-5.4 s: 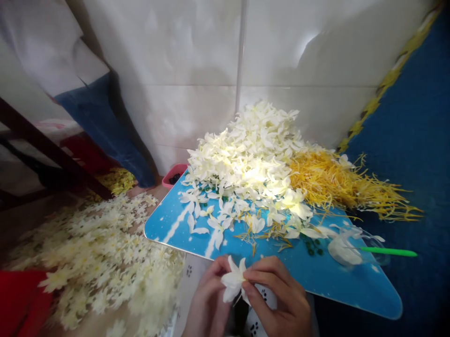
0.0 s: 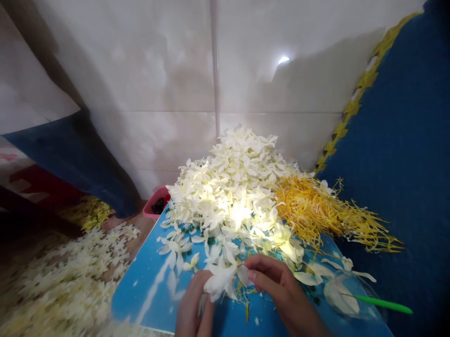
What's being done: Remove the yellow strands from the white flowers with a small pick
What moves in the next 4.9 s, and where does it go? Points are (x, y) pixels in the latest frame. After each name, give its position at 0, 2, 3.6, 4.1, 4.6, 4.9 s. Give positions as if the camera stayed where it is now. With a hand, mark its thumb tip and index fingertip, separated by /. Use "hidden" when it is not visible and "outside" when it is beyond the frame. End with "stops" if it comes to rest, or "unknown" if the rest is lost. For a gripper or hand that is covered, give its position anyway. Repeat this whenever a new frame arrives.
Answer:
white flower with thin stem: (222, 279) (250, 267) (220, 225) (225, 232) (219, 226) (224, 229)
left hand: (210, 292)/(209, 277) (242, 262)/(252, 260) (215, 230)/(223, 220) (219, 234)/(228, 224) (215, 232)/(222, 222) (218, 233)/(224, 223)
right hand: (246, 272)/(243, 271) (267, 266)/(265, 260) unknown

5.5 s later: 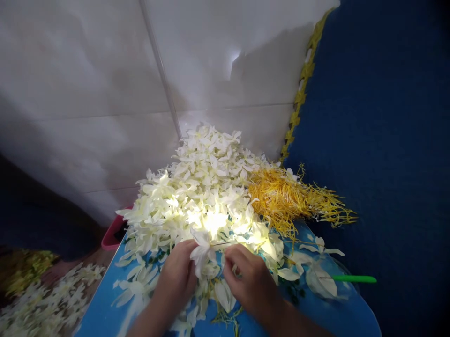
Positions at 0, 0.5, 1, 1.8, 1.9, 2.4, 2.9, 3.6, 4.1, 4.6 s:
white flower with thin stem: (202, 252) (209, 259) (210, 258) (210, 262) (212, 262) (215, 275) (213, 273) (208, 274) (207, 278) (205, 278)
small clear plastic flower insert: hidden (233, 239) (239, 241) (238, 248) (232, 250) hidden hidden hidden hidden hidden
left hand: (192, 258)/(201, 248) (197, 264)/(207, 254) (198, 266)/(208, 256) (201, 269)/(210, 261) (202, 269)/(211, 261) (210, 284)/(219, 266) (207, 285)/(212, 264) (207, 286)/(213, 260) (208, 281)/(214, 257) (209, 282)/(220, 261)
right hand: (230, 262)/(224, 268) (242, 237)/(237, 236) (244, 247)/(244, 234) (237, 256)/(239, 241) (233, 259)/(235, 239) (224, 265)/(225, 253) (224, 265)/(227, 243) (220, 253)/(221, 239) (218, 263)/(207, 259) (217, 267)/(201, 263)

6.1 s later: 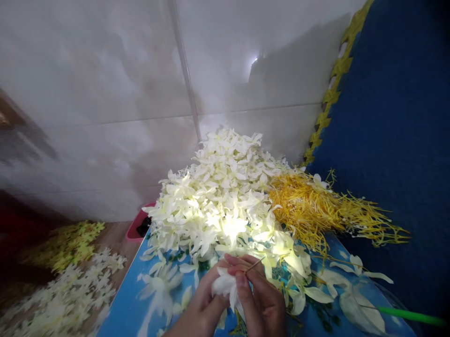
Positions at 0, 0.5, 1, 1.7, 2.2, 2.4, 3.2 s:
white flower with thin stem: (226, 285) (193, 248) (206, 256) (207, 251) (205, 262) (206, 261) (208, 264)
white petal layer: hidden hidden (240, 199) (223, 230) (213, 246) (211, 247) hidden
left hand: (234, 284)/(243, 265) (195, 251)/(199, 251) (202, 258)/(208, 263) (202, 257)/(204, 250) (199, 266)/(204, 251) (198, 270)/(204, 256) (201, 267)/(211, 265)
right hand: (236, 273)/(223, 276) (251, 216)/(242, 200) (255, 208)/(253, 205) (235, 231)/(236, 227) (223, 247)/(221, 242) (223, 248)/(219, 246) (217, 257)/(211, 253)

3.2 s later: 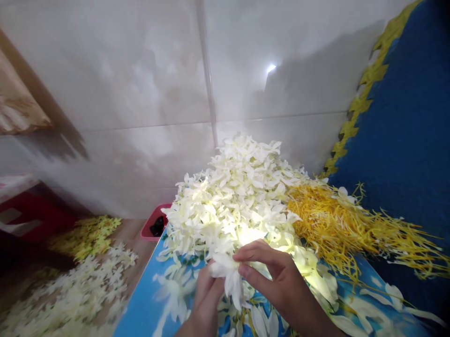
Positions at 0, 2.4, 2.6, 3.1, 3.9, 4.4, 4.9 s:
white flower with thin stem: (228, 273) (222, 264) (219, 259) (219, 262) (221, 259) (221, 261) (215, 258)
white petal layer: hidden hidden hidden (244, 216) (237, 252) (245, 251) hidden
left hand: (219, 275)/(228, 274) (216, 266)/(221, 259) (215, 266)/(219, 257) (213, 267)/(218, 258) (214, 264)/(217, 257) (215, 266)/(219, 262) (214, 261)/(217, 271)
right hand: (239, 267)/(233, 262) (247, 250)/(237, 242) (257, 213)/(245, 202) (253, 213)/(247, 214) (257, 263)/(250, 264) (271, 261)/(268, 263) (278, 228)/(266, 216)

